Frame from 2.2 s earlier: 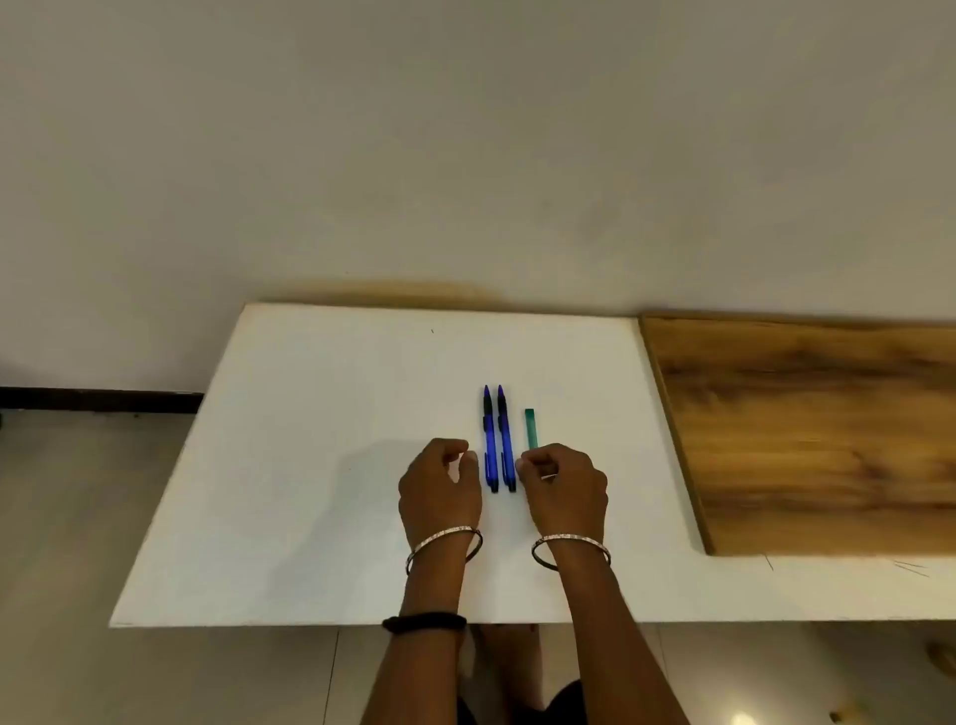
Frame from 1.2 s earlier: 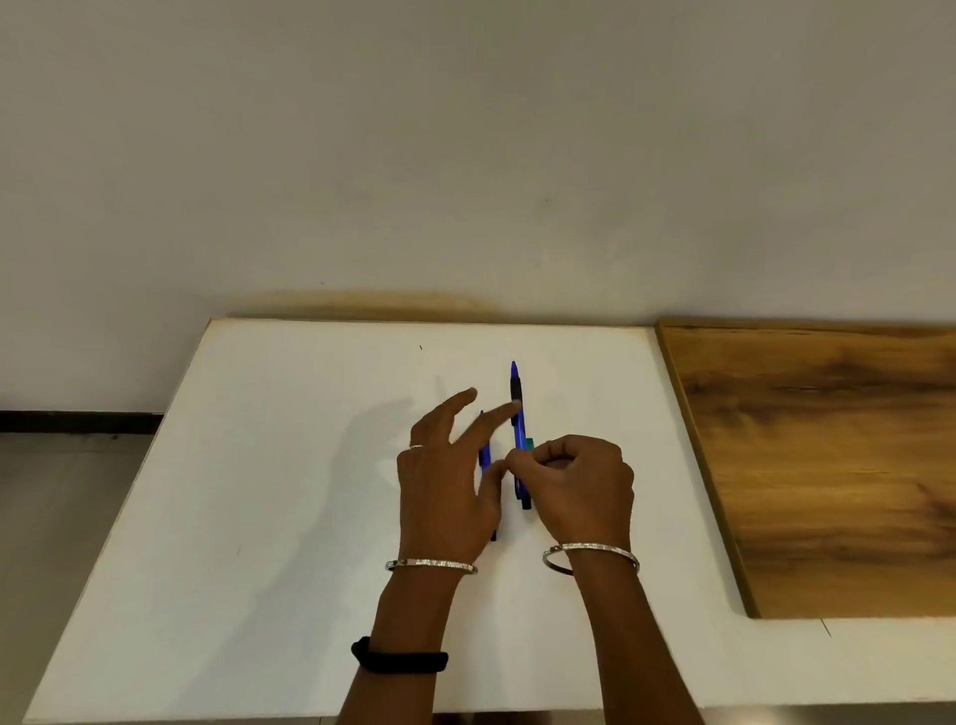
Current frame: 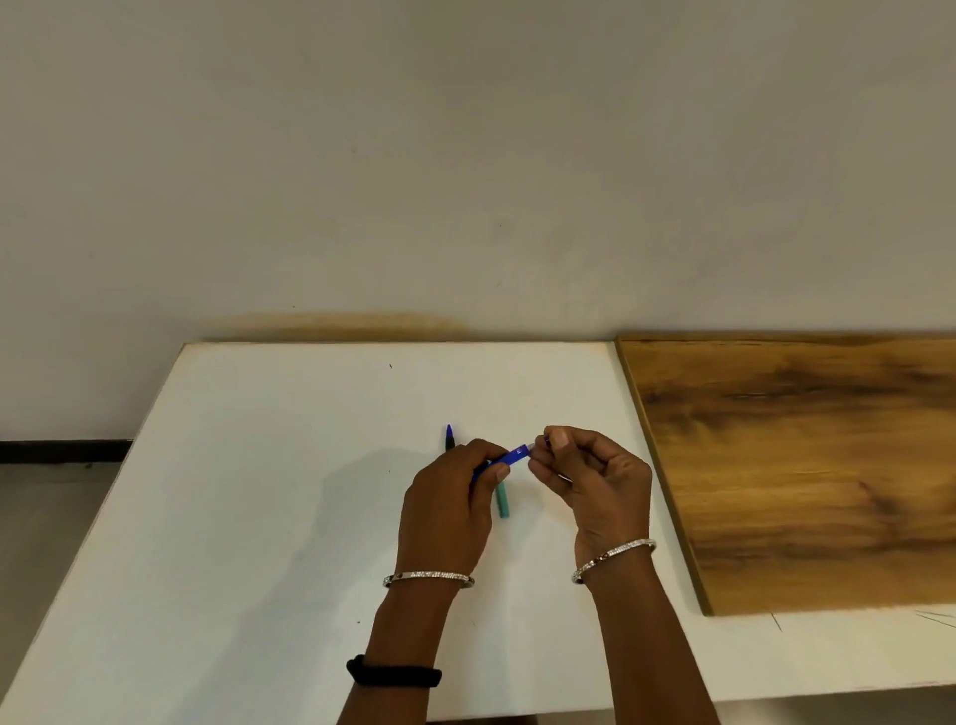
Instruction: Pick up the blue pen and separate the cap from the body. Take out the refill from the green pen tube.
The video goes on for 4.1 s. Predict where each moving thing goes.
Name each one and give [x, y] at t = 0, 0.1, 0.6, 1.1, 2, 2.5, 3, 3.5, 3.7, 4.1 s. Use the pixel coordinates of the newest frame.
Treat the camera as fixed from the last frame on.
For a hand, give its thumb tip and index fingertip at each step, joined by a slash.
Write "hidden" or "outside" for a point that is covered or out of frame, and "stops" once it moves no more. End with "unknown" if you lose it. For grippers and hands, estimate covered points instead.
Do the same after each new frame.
blue pen: [485, 468] [479, 465] [481, 466] [489, 471] [462, 450] [448, 446] [441, 457] [456, 469] [459, 473] [446, 466]
green refill tube: [502, 498] [502, 498] [502, 498] [502, 498] [502, 498] [498, 473] [465, 438] [472, 459] [477, 462] [472, 455]
green tube cap: [494, 455] [494, 455] [494, 455] [494, 455] [494, 455] [495, 454] [464, 425] [493, 457] [500, 461] hidden
small black pen cap: [541, 445] [556, 444] [549, 484] stops
left hand: [504, 459]/[506, 453] [493, 456]/[496, 449] [497, 455]/[496, 445] [512, 458]/[511, 446] [463, 436]/[473, 439] [452, 431]/[458, 433] [473, 439]/[462, 439] [497, 461]/[485, 457] [497, 463]/[486, 458] [490, 457]/[479, 451]
right hand: [553, 435]/[551, 431] [565, 436]/[563, 433] [539, 477]/[558, 454] [539, 445]/[538, 443] [570, 476]/[578, 462] [490, 476]/[510, 476] [470, 467]/[476, 469] [497, 439]/[495, 438] [506, 444]/[504, 444] [503, 464]/[505, 462]

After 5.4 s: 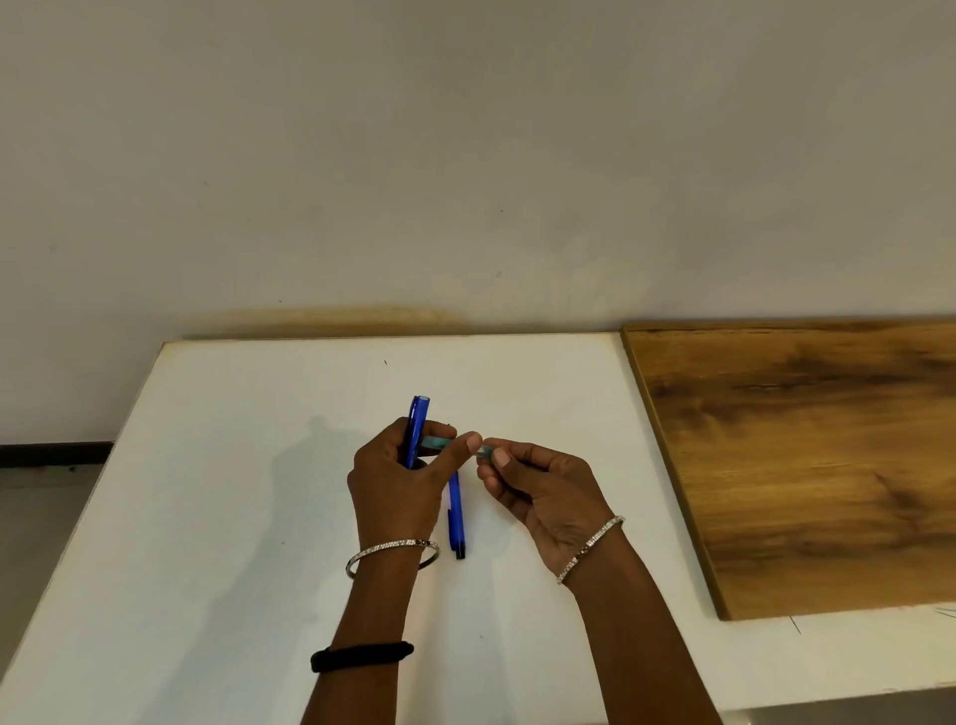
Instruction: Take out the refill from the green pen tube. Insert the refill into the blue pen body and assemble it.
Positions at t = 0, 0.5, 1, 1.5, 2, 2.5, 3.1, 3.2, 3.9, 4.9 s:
blue pen: [411, 450] [407, 450] [427, 464] [436, 468] [445, 474] [462, 482] [474, 480] [472, 478] [480, 463] [476, 463]
green refill tube: [450, 447] [450, 441] [475, 458] [477, 462] [478, 462] [498, 472] [516, 481] [499, 495] stops
thin refill lead: hidden hidden hidden hidden [536, 435] [544, 435] [558, 436] [558, 436] [543, 425] [528, 432]
left hand: [476, 436]/[449, 430] [470, 434]/[445, 419] [480, 453]/[470, 448] [489, 460]/[480, 459] [487, 454]/[470, 460] [501, 469]/[477, 475] [512, 476]/[478, 479] [514, 474]/[479, 478] [521, 449]/[502, 442] [518, 453]/[499, 436]
right hand: [494, 457]/[485, 445] [487, 463]/[483, 451] [512, 451]/[507, 440] [517, 430]/[515, 438] [573, 408]/[565, 423] [581, 410]/[573, 422] [594, 410]/[586, 425] [596, 410]/[588, 426] [584, 400]/[575, 411] [541, 408]/[538, 420]

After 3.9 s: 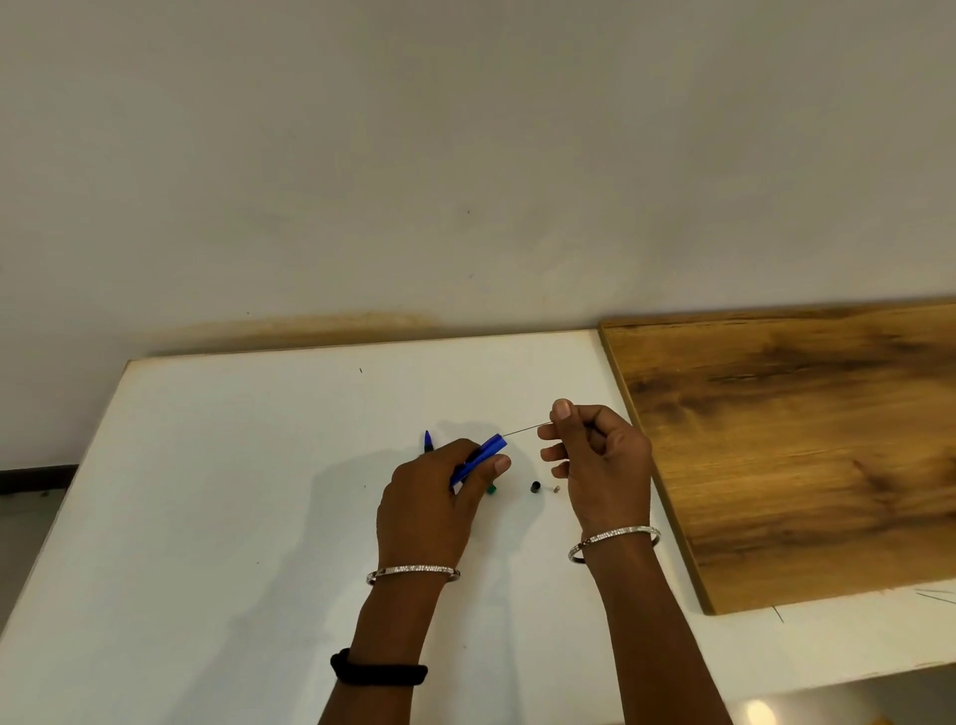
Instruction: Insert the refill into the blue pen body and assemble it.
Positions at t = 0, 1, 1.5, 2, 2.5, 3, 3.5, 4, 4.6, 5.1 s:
blue pen: [462, 471] [458, 471] [460, 471] [466, 469] [473, 470] [472, 472] [470, 472] [461, 474] [442, 462] [447, 463]
tiny eraser plug: [556, 489] hidden hidden [555, 487] [543, 435] [519, 434] [517, 436] [502, 435] [474, 420] [479, 417]
left hand: [502, 455]/[484, 448] [499, 459]/[481, 441] [501, 454]/[490, 443] [509, 448]/[497, 457] [516, 453]/[504, 445] [513, 454]/[498, 441] [514, 453]/[497, 443] [500, 455]/[486, 447] [472, 442]/[465, 453] [466, 441]/[463, 434]
right hand: [563, 402]/[556, 413] [520, 412]/[518, 424] [508, 424]/[500, 423] [546, 480]/[554, 467] [551, 432]/[549, 418] [526, 433]/[528, 422] [525, 435]/[523, 426] [514, 452]/[505, 431] [493, 466]/[494, 451] [538, 463]/[542, 453]

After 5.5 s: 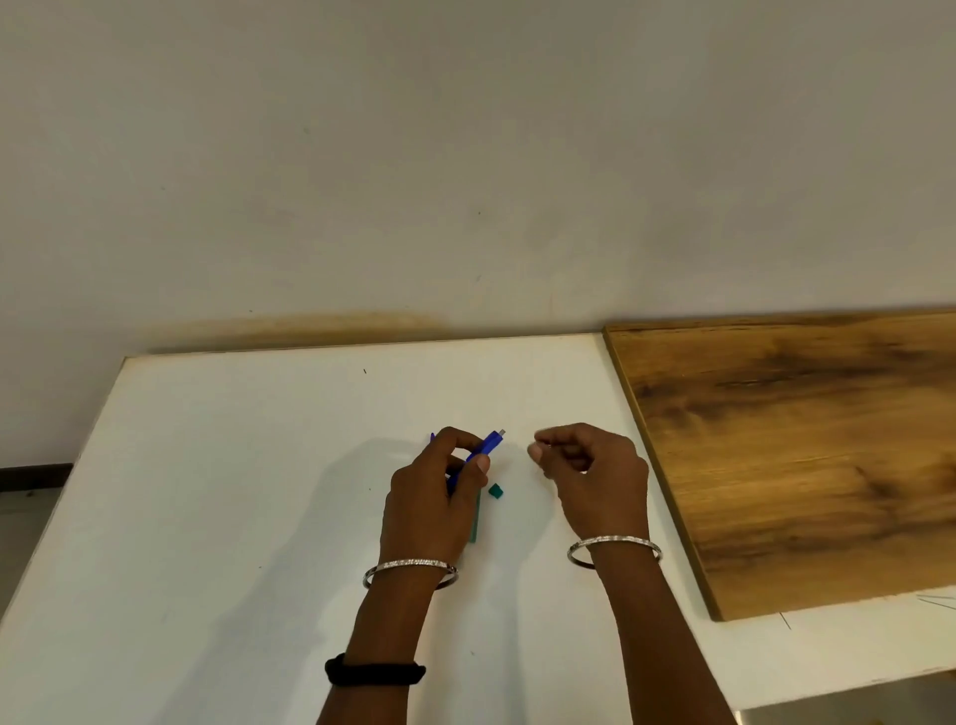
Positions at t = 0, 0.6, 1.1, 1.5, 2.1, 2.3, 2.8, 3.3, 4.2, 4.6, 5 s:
blue pen: [465, 466] [477, 470] [489, 467] [557, 454] [614, 482] [614, 484] [628, 477] [635, 477] [641, 474] [636, 466] [597, 431]
small black pen cap: [539, 444] [522, 443] [570, 448] [612, 452] [681, 460] [682, 461] [704, 464] [713, 467] [722, 469] [709, 458] [659, 411]
left hand: [485, 455]/[486, 446] [497, 458]/[495, 445] [507, 454]/[513, 446] [518, 474]/[519, 464] [532, 498]/[549, 481] [526, 499]/[543, 487] [515, 493]/[527, 490] [514, 489]/[531, 482] [512, 485]/[531, 478] [513, 482]/[530, 475] [507, 460]/[502, 471]
right hand: [535, 447]/[541, 436] [530, 441]/[521, 427] [521, 429]/[513, 416] [625, 399]/[593, 408] [653, 432]/[649, 436] [651, 436]/[653, 439] [673, 436]/[673, 443] [683, 438]/[680, 441] [695, 438]/[693, 444] [715, 427]/[679, 431] [596, 406]/[591, 382]

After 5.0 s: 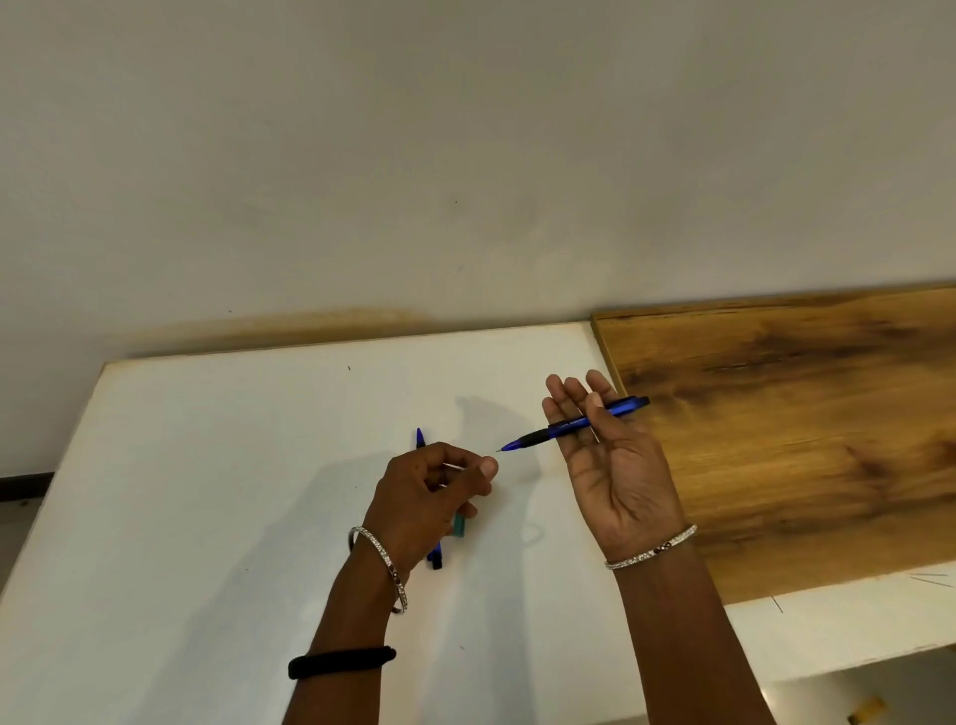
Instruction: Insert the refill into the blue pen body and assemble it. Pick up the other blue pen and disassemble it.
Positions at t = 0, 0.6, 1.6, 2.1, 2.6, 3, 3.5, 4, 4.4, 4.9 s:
blue pen: [574, 425] [505, 438] [342, 489] [349, 496] [375, 446] stops
blue pen: [426, 481] [426, 481] [426, 481] [401, 499] [407, 473] [438, 446] [438, 450] [447, 468] [438, 464] [432, 467]
small black pen cap: [644, 401] [554, 373] [370, 418] [375, 431] [378, 430] stops
small black pen cap: [436, 564] [436, 564] [436, 564] [431, 563] [439, 539] [525, 438] [505, 420] [499, 443] [529, 448] [523, 473]
left hand: [491, 456]/[488, 466] [472, 451]/[478, 458] [395, 471]/[368, 455] [405, 481]/[368, 452] [408, 463]/[405, 413] [443, 448]/[438, 439] [458, 448]/[460, 431] [484, 451]/[481, 444] [478, 447]/[474, 441] [477, 451]/[471, 440]
right hand: [580, 397]/[576, 374] [511, 404]/[507, 400] [407, 463]/[420, 462] [403, 491]/[435, 490] [416, 472]/[436, 489] [470, 426]/[472, 431] [511, 413]/[503, 414] [498, 437]/[494, 437] [531, 436]/[536, 439] [515, 435]/[532, 429]

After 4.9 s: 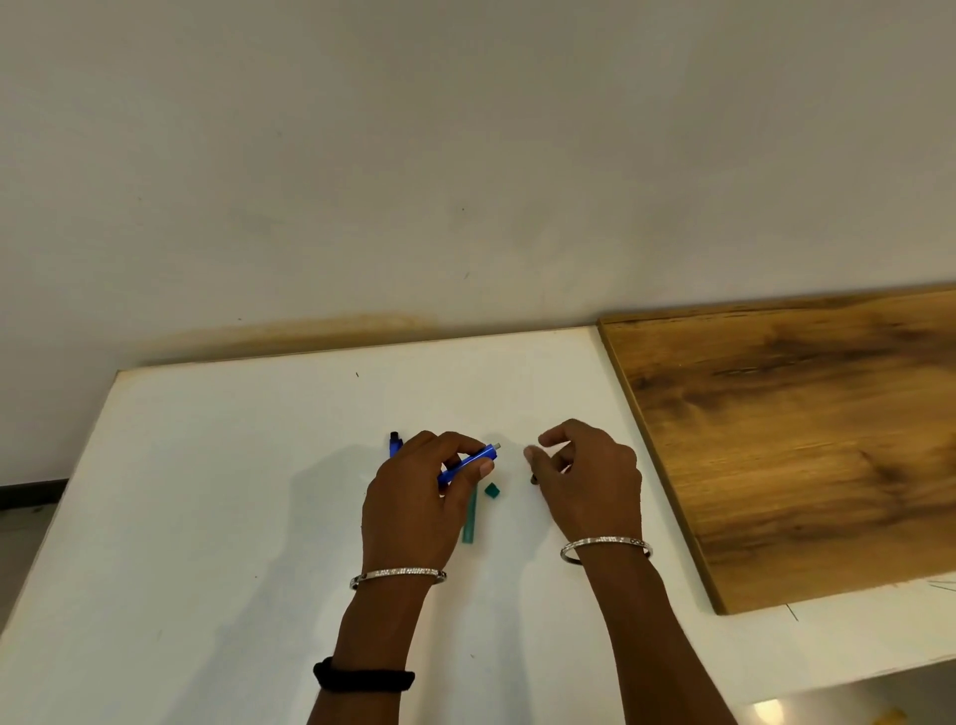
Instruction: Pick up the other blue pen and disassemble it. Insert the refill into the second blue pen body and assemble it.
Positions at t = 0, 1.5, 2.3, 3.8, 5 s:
blue pen: [447, 475] [424, 475] [421, 519] [404, 458] [393, 458]
green refill tube: [471, 511] [471, 511] [476, 501] [469, 445] [462, 440]
tiny eraser plug: [497, 445] [551, 476] hidden hidden hidden
left hand: [489, 458]/[483, 447] [454, 442]/[449, 444] [481, 495]/[452, 504] [469, 428]/[447, 416] [453, 422]/[438, 419]
right hand: [527, 441]/[544, 435] [552, 438]/[557, 437] [517, 444]/[520, 444] [507, 461]/[498, 445] [503, 456]/[492, 450]

